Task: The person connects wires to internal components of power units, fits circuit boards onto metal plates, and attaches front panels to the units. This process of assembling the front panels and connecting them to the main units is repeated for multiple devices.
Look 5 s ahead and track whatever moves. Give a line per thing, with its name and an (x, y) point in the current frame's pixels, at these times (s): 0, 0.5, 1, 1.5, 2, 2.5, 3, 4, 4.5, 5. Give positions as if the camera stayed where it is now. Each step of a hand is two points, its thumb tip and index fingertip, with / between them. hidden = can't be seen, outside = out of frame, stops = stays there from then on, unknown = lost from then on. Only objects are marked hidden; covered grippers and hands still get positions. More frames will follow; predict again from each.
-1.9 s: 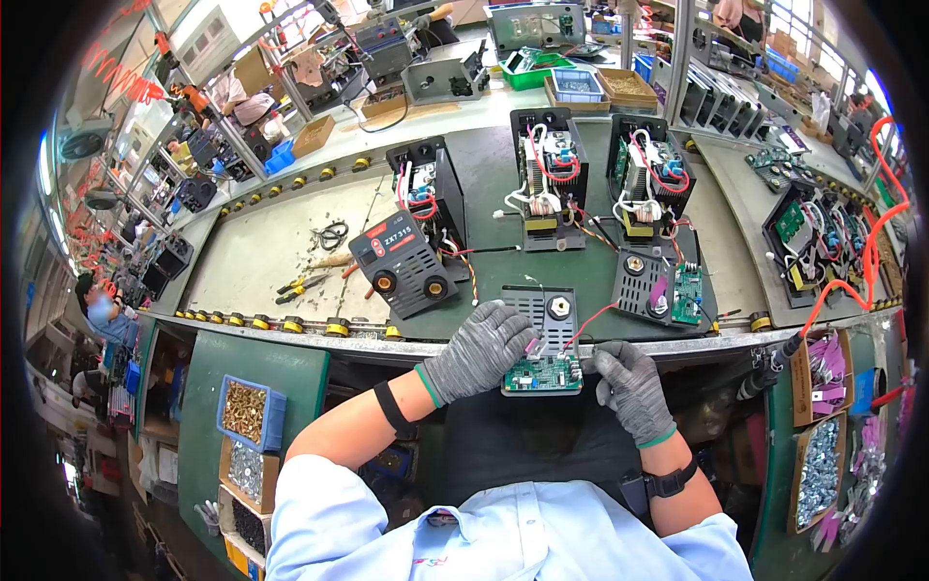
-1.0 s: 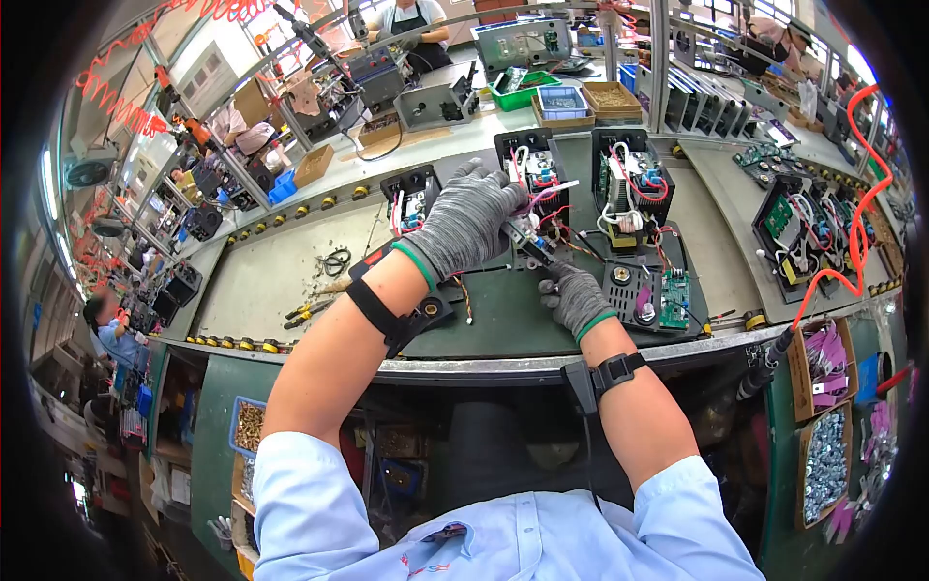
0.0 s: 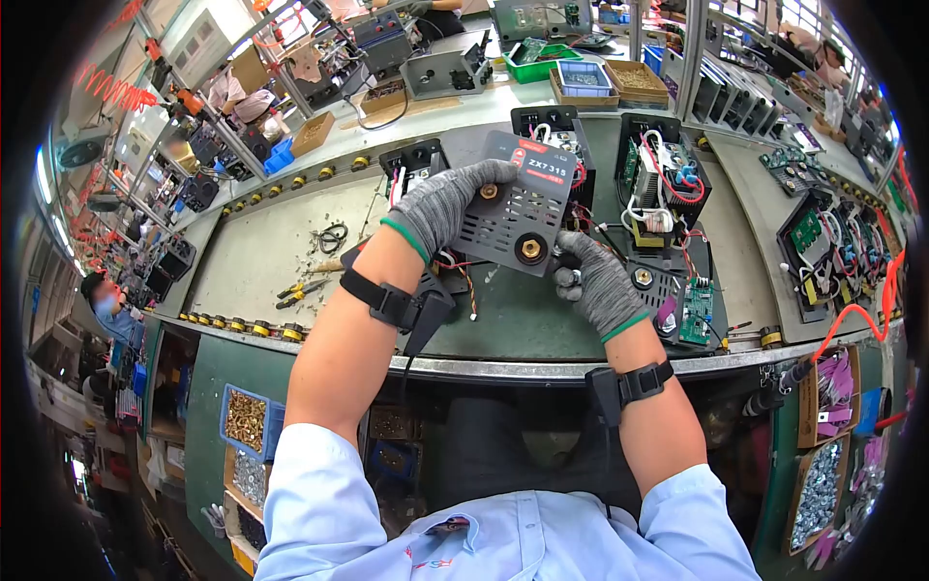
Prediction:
grey ZX7 315 front panel with circuit board: (515, 203) (509, 220) (529, 201) (520, 232) (513, 238) (512, 245) (517, 246) (527, 244) stops
left hand: (514, 171)/(507, 185) (497, 199)/(511, 202) (510, 182)/(523, 184) (501, 188)/(509, 196) (486, 207)/(502, 209) (490, 216)/(502, 221) (493, 219)/(506, 225) stops
right hand: (565, 234)/(560, 244) (566, 235)/(561, 248) (556, 252)/(550, 253) (560, 275)/(551, 275) (557, 271)/(545, 272) (560, 274)/(549, 273) (565, 273)/(558, 271) (573, 253)/(552, 262) (571, 257)/(550, 269) (567, 264)/(546, 271)

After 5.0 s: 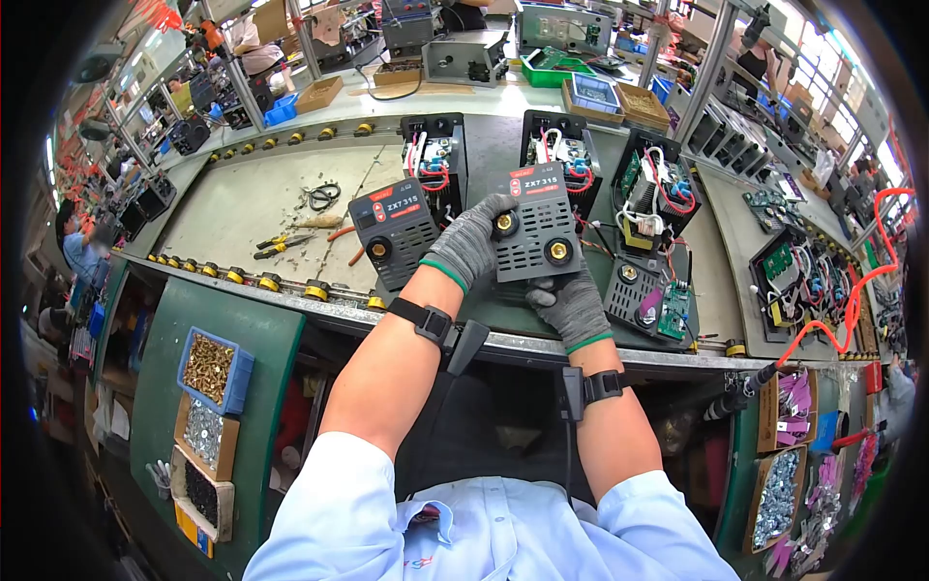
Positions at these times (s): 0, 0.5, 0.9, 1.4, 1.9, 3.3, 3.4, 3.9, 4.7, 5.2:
grey ZX7 315 front panel with circuit board: (536, 224) (541, 224) (539, 225) (544, 223) (544, 223) (549, 231) (555, 235) (511, 222) stops
dark green work pallet: (511, 295) (511, 295) (511, 295) (511, 295) (511, 295) (511, 295) (511, 295) (511, 295) (555, 287) (531, 264)
left hand: (512, 196)/(522, 203) (514, 200)/(523, 204) (511, 199)/(523, 203) (513, 200)/(522, 203) (511, 199)/(524, 202) (524, 215)/(526, 213) (533, 225)/(529, 215) (527, 244)/(494, 213) (571, 340)/(561, 313) (524, 324)/(516, 309)
right hand: (570, 245)/(550, 248) (569, 241)/(556, 246) (572, 253)/(559, 250) (575, 241)/(554, 247) (571, 245)/(555, 250) (592, 306)/(566, 308) (599, 346)/(573, 351) (747, 333)/(718, 357) (689, 303)/(696, 314) (658, 299)/(668, 317)

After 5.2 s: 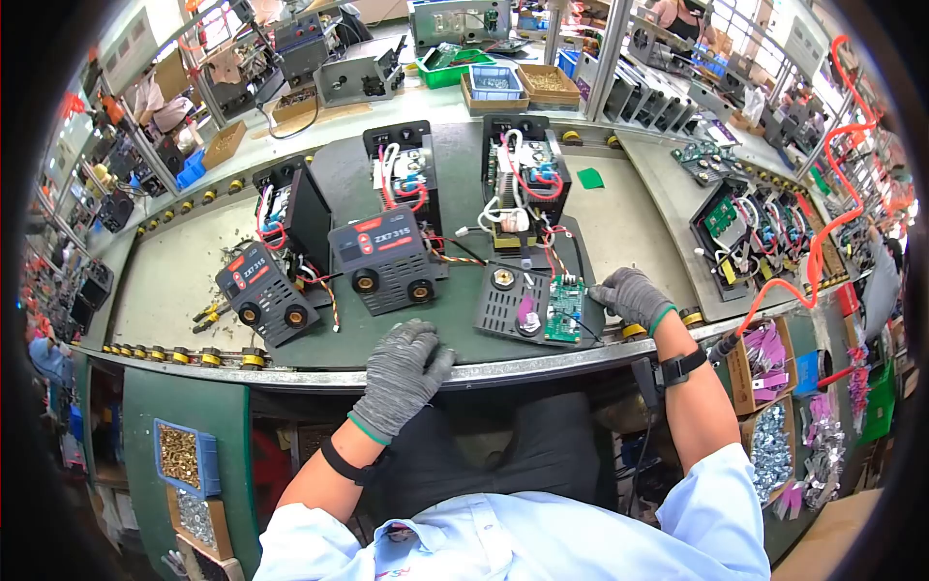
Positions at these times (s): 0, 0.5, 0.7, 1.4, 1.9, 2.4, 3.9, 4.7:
grey ZX7 315 front panel with circuit board: (530, 305) (530, 305) (530, 305) (530, 305) (530, 305) (530, 305) (501, 324) (459, 343)
dark green work pallet: (446, 288) (404, 294) stops
left hand: (448, 356)/(436, 343) (429, 337)/(412, 315) (443, 358)/(432, 340) (544, 313)/(544, 304) (540, 300)/(535, 290) (547, 303)/(541, 294) (503, 362)/(501, 335) (430, 311)/(425, 294)
right hand: (591, 292)/(607, 306) (564, 298)/(567, 305) (574, 298)/(571, 283) (575, 318)/(565, 313) (585, 288)/(572, 289) (568, 278)/(560, 289) (559, 276)/(550, 273) (521, 264)/(508, 261)

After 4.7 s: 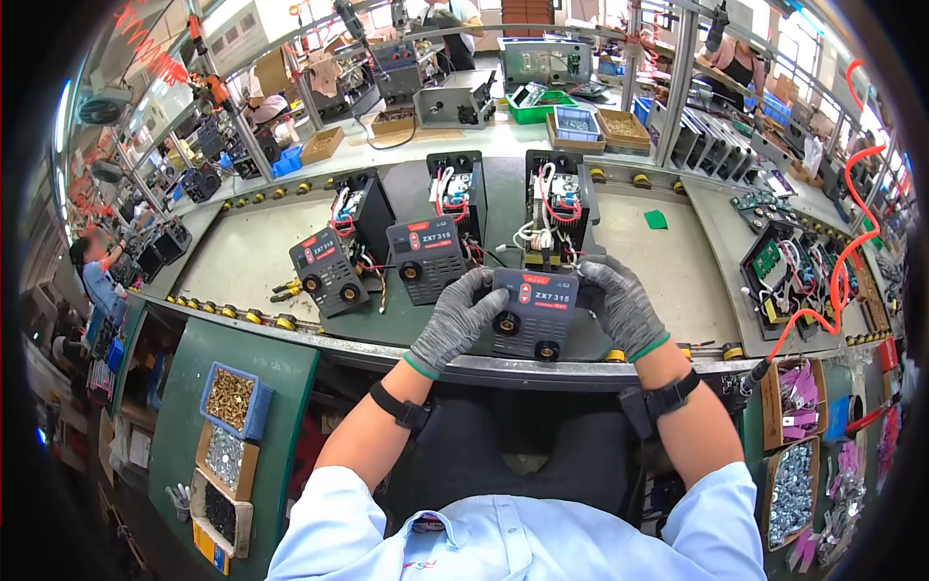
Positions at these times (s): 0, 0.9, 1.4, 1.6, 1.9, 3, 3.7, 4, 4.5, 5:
grey ZX7 315 front panel with circuit board: (531, 314) (539, 318) (532, 301) (533, 304) (534, 275) (505, 245) (523, 270) stops
left hand: (508, 298)/(505, 286) (539, 328)/(524, 291) (536, 312)/(518, 281) (532, 312)/(521, 284) (531, 290)/(521, 266) (508, 252)/(506, 241) (515, 264)/(518, 262) (522, 262)/(521, 263) stops
right hand: (586, 270)/(576, 268) (591, 306)/(586, 301) (579, 284)/(577, 278) (580, 285)/(578, 279) (579, 269)/(578, 260) (545, 270)/(547, 275) (564, 294)/(554, 295) (565, 298)/(554, 291) (573, 298)/(557, 292) (573, 299)/(560, 292)

